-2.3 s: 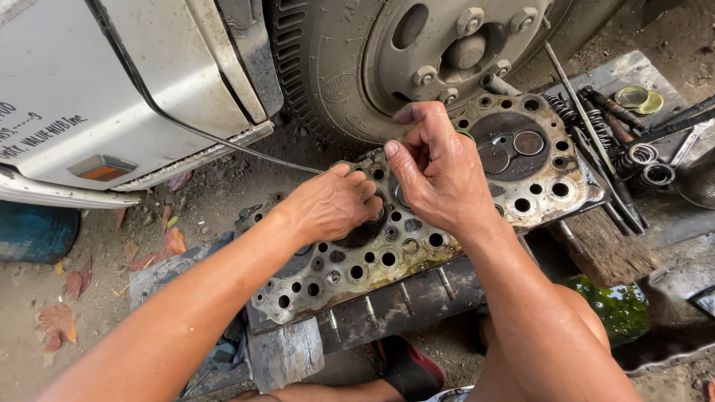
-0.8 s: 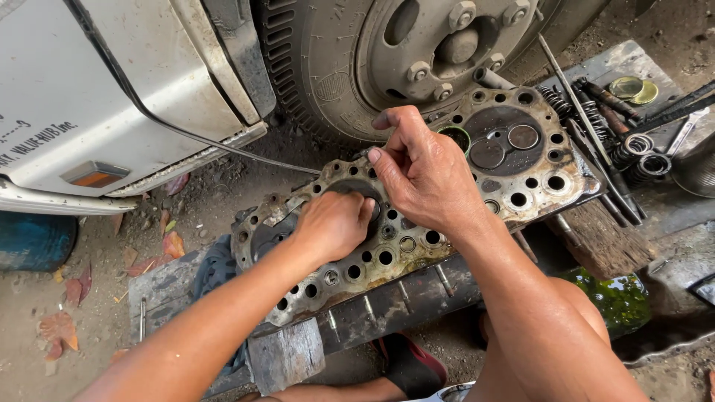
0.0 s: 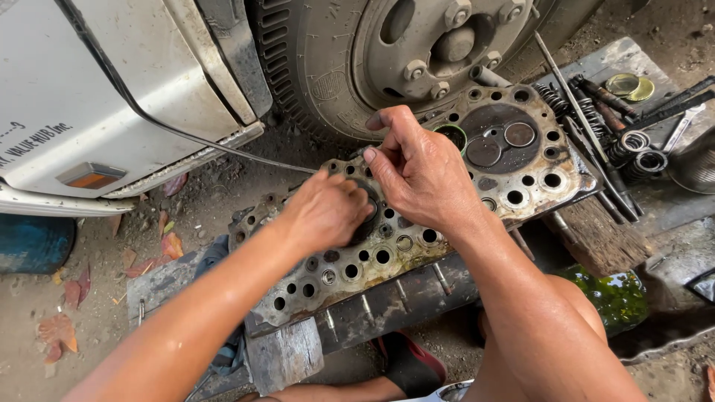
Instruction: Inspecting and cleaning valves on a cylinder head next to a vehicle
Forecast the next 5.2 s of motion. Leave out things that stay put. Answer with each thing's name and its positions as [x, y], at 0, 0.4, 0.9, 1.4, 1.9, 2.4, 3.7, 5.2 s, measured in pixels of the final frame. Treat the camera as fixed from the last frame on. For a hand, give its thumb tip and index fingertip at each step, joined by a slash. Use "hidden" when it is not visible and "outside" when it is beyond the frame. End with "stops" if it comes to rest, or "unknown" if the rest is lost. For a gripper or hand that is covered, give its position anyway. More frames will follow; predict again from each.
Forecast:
blue-gray patterned rag: [220, 313] [220, 313] [220, 313] [220, 313] [220, 313] [220, 313] [220, 313] [204, 310]
left hand: [367, 209]/[345, 212] [363, 207]/[353, 205] [364, 207]/[359, 204] [373, 207]/[348, 225] [373, 205]/[351, 223] [372, 205]/[353, 218] [197, 195]/[267, 180] [231, 291]/[227, 299]
right hand: [372, 152]/[375, 127] [369, 155]/[371, 136] [370, 158]/[372, 139] [373, 154]/[375, 135] [377, 156]/[377, 137] [374, 155]/[381, 148] [374, 218]/[376, 203] [352, 198]/[382, 203]

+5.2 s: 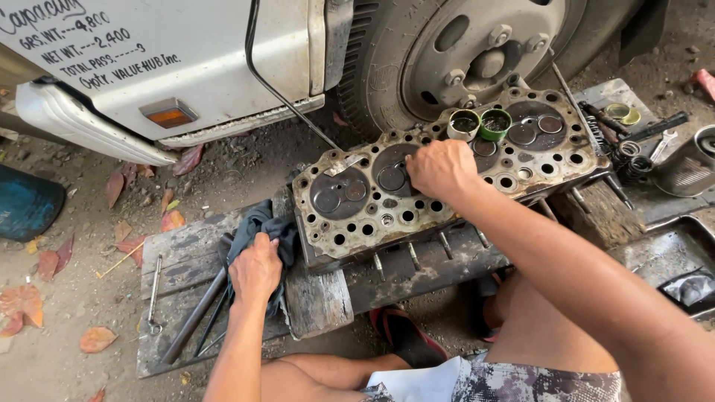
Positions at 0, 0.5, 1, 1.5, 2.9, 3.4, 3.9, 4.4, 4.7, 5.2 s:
left hand: [275, 242]/[266, 251] [304, 207]/[300, 183] [377, 192]/[375, 175] [380, 195]/[377, 177] [389, 200]/[390, 183] stops
right hand: [411, 162]/[432, 173] [417, 161]/[438, 174] [413, 156]/[441, 166] [414, 154]/[440, 166] [414, 153]/[442, 164] [415, 157]/[439, 162] [414, 154]/[441, 164] [415, 157]/[442, 164] [429, 162]/[429, 154] [422, 164]/[427, 154]

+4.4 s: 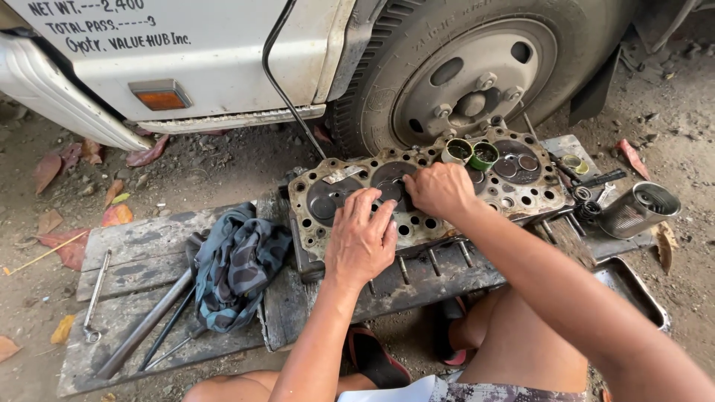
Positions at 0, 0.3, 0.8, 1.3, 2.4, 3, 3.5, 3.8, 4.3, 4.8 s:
left hand: [390, 221]/[392, 203] [390, 222]/[392, 205] [391, 224]/[393, 204] [391, 224]/[393, 204] [414, 235]/[407, 209] stops
right hand: [407, 182]/[429, 192] [420, 189]/[420, 181] [413, 190]/[419, 181] [404, 182]/[422, 185] [424, 194]/[424, 187] [414, 193]/[425, 189] [423, 195]/[425, 185] [409, 193]/[428, 194] [407, 186]/[431, 192] [410, 180]/[438, 199]

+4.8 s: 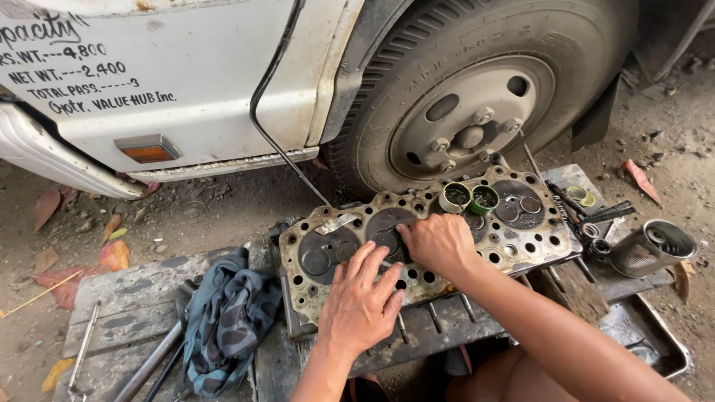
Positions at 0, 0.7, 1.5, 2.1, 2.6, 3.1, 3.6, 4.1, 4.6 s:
right hand: [402, 225]/[432, 245] [402, 230]/[428, 238] [432, 235]/[425, 227] [422, 234]/[422, 226] [417, 238]/[421, 229] [422, 241]/[422, 229] [420, 241]/[422, 227] [408, 235]/[430, 232] [411, 226]/[438, 245]

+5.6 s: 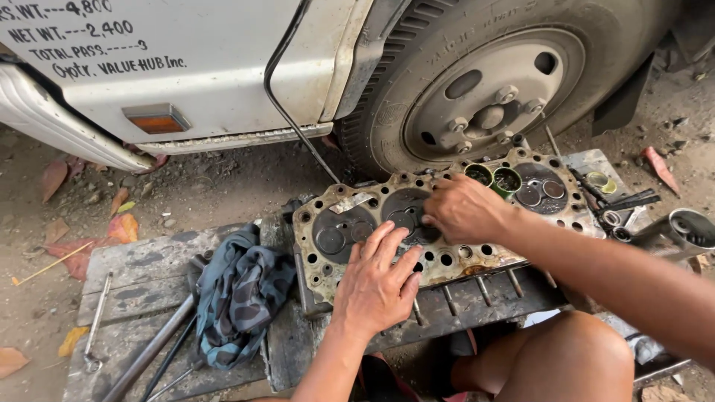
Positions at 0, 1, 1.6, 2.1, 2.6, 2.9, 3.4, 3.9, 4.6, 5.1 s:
right hand: [424, 220]/[442, 219] [431, 219]/[435, 211] [423, 220]/[439, 211] [424, 222]/[440, 215] [427, 219]/[439, 210] [426, 215]/[438, 212] [422, 217]/[444, 220] [419, 215]/[443, 223] [425, 219]/[430, 203] [421, 213]/[414, 205]

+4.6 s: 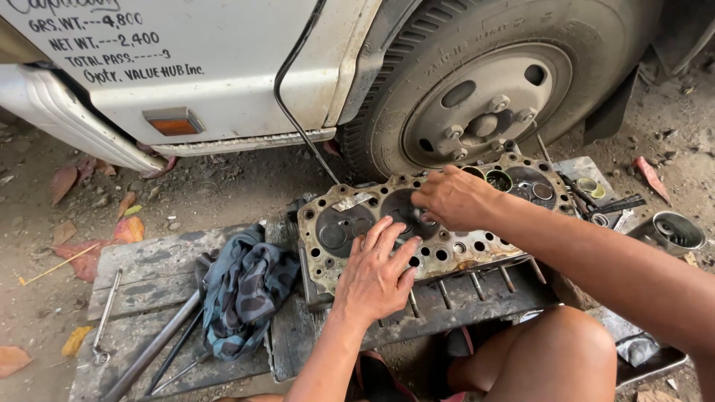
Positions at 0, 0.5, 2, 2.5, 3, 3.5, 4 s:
right hand: [423, 219]/[428, 204] [420, 212]/[414, 205] [426, 220]/[430, 215] stops

